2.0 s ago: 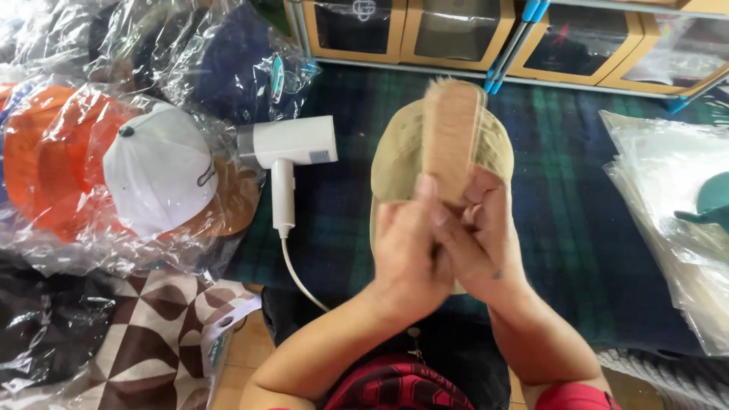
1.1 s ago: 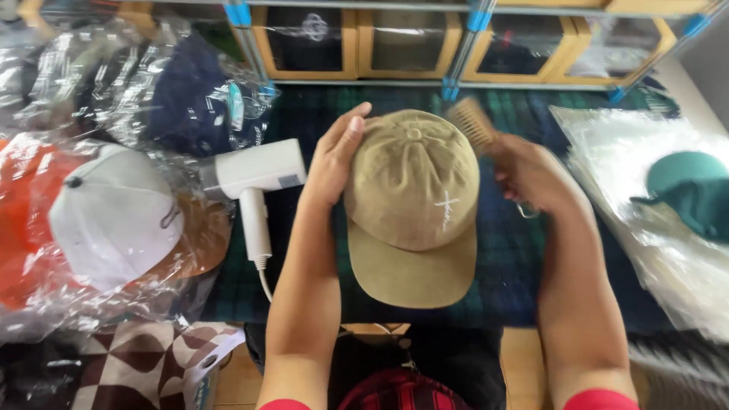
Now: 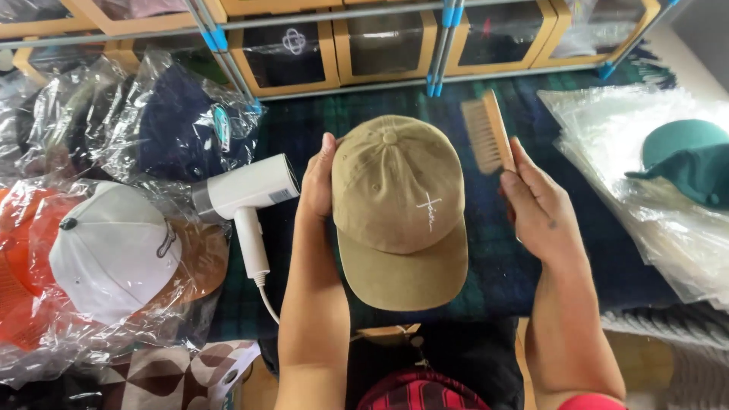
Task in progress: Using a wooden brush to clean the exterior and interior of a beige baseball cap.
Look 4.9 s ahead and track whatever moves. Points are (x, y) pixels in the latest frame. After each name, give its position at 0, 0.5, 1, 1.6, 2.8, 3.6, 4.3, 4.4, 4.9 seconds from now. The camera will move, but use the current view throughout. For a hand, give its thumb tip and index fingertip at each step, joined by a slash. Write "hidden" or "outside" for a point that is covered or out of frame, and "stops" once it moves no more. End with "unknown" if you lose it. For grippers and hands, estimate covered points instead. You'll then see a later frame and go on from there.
wooden brush: (492, 139) (475, 170) (457, 162) (447, 135) (426, 172) (537, 173) (430, 255) (472, 233) (466, 145)
left hand: (329, 133)/(359, 135) (329, 132)/(362, 134) (337, 132)/(367, 133) (332, 131)/(363, 129) (318, 209)/(289, 191) (386, 297)/(397, 272) (390, 298)/(406, 289) (392, 300)/(412, 287) (390, 300)/(405, 282)
right hand: (507, 178)/(506, 153) (489, 195)/(479, 188) (479, 211)/(487, 179) (478, 177)/(470, 142) (461, 205)/(459, 180) (548, 206)/(558, 206) (456, 262)/(461, 235) (489, 241)/(492, 211) (481, 178)/(498, 190)

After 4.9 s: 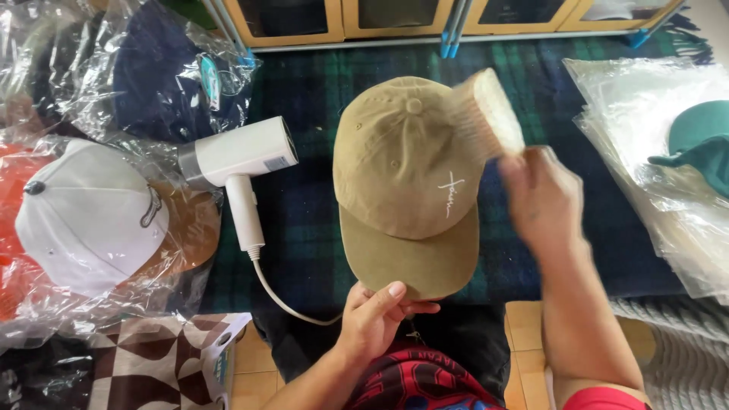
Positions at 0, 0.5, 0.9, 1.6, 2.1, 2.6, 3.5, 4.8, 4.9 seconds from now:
wooden brush: (493, 120) (402, 204) (388, 275) (514, 228) (502, 170) (478, 93) (484, 103) (503, 108) (505, 108)
left hand: (400, 287)/(415, 267) (405, 283)/(393, 243) (407, 295)/(412, 274) (377, 270)/(383, 241) (377, 271)/(379, 259) (378, 74)/(388, 71) (363, 102)/(377, 97) stops
right hand: (508, 159)/(523, 172) (446, 228)/(453, 199) (435, 302)/(430, 281) (542, 252)/(546, 246) (522, 201)/(535, 192) (503, 133)/(490, 139) (506, 146)/(492, 146) (493, 159)/(485, 183) (524, 144)/(520, 171)

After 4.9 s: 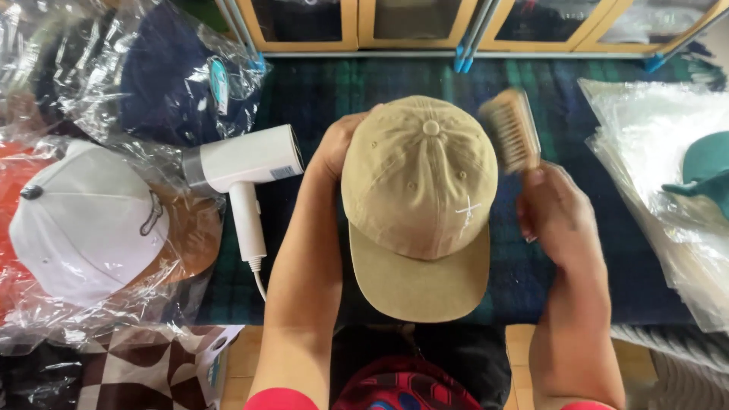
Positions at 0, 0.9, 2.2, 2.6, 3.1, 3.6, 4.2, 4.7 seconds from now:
wooden brush: (515, 134) hidden outside (423, 53) (406, 78) (471, 97) (422, 90) (398, 60)
left hand: (375, 118)/(380, 109) (379, 111)/(384, 111) (364, 26)/outside (375, 93)/(402, 22) (412, 57)/(389, 75) (479, 88)/(462, 80) (411, 87)/(402, 68) (367, 111)/(356, 57)
right hand: (533, 172)/(527, 199) (501, 181)/(487, 186) (386, 229)/(391, 201) (372, 222)/(389, 207) (374, 213)/(385, 215) (371, 215)/(383, 216) (393, 223)/(390, 201) (422, 175)/(436, 140)

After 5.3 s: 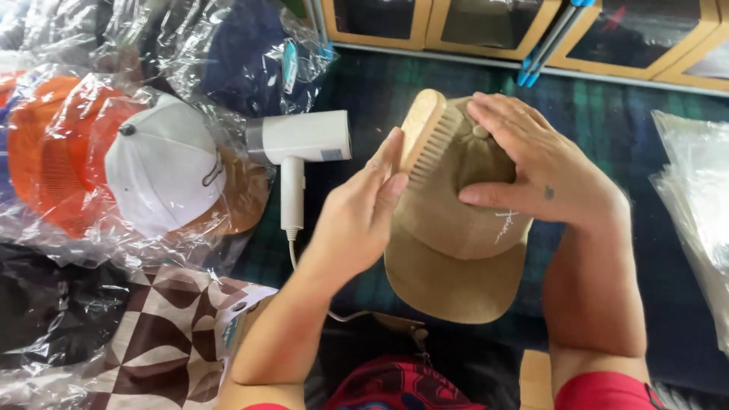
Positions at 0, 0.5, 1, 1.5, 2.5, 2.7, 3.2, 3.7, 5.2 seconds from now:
wooden brush: (421, 139) (468, 155) (368, 143) (441, 132) (547, 93) (489, 95) (452, 96) (362, 153) (550, 276)
left hand: (400, 182)/(395, 132) (435, 207)/(437, 159) (349, 170)/(351, 137) (397, 170)/(415, 124) (527, 80)/(537, 73) (485, 92)/(447, 100) (425, 114)/(428, 86) (392, 213)/(363, 189) (395, 258)/(413, 238)
right hand: (466, 196)/(471, 104) (468, 202)/(486, 92) (472, 206)/(494, 95) (413, 263)/(428, 242) (415, 259)/(443, 243) (417, 257)/(437, 240) (417, 257)/(436, 244) (375, 301)/(390, 218) (582, 320)/(586, 294)

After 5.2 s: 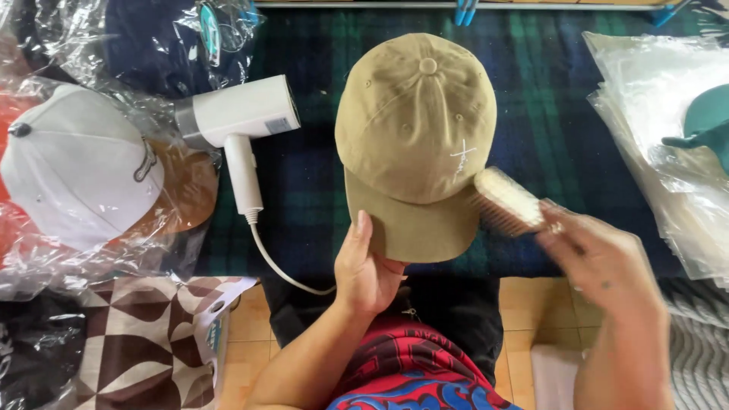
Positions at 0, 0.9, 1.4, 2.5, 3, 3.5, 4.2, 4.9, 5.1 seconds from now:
wooden brush: (511, 204) (429, 170) (495, 89) (481, 75) (467, 108) (480, 68) (458, 42) (537, 98) (464, 82)
left hand: (362, 215)/(377, 193) (386, 232)/(391, 224) (389, 225)/(389, 224) (344, 55)/(380, 47) (341, 61)/(377, 68) (338, 60)/(378, 69) (344, 59)/(375, 92) (345, 177)/(349, 179) (368, 219)/(382, 222)
right hand: (545, 238)/(545, 213) (463, 194)/(469, 173) (517, 137)/(511, 132) (513, 127)/(508, 118) (510, 153)/(507, 129) (520, 120)/(517, 90) (507, 73)/(502, 62) (553, 136)/(540, 150) (504, 126)/(510, 122)

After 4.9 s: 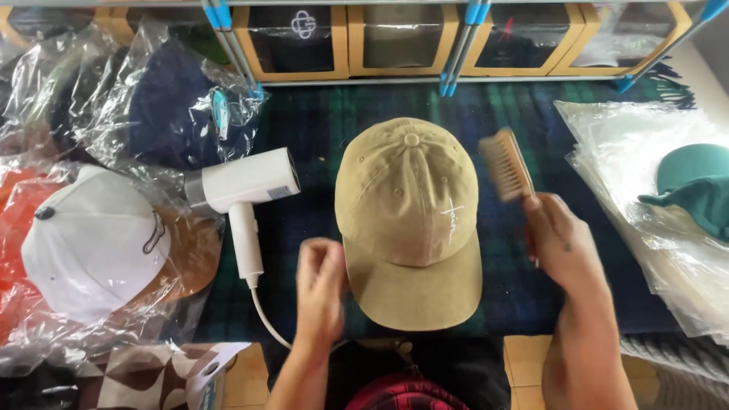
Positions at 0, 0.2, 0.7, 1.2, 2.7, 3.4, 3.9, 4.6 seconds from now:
wooden brush: (510, 169) (440, 164) (488, 174) hidden (444, 123) (438, 113) (430, 123) (365, 123)
left hand: (339, 246)/(343, 246) (363, 284)/(377, 285) (322, 256)/(323, 259) (356, 202)/(330, 164) (419, 121)/(427, 109) (430, 101)/(409, 116) (411, 136)/(407, 112) (346, 131)/(342, 124)
right hand: (529, 202)/(520, 213) (478, 202)/(484, 197) (523, 216)/(518, 207) (477, 190)/(476, 203) (348, 282)/(382, 270) (347, 288)/(386, 273) (359, 278)/(374, 260) (359, 289)/(377, 269)

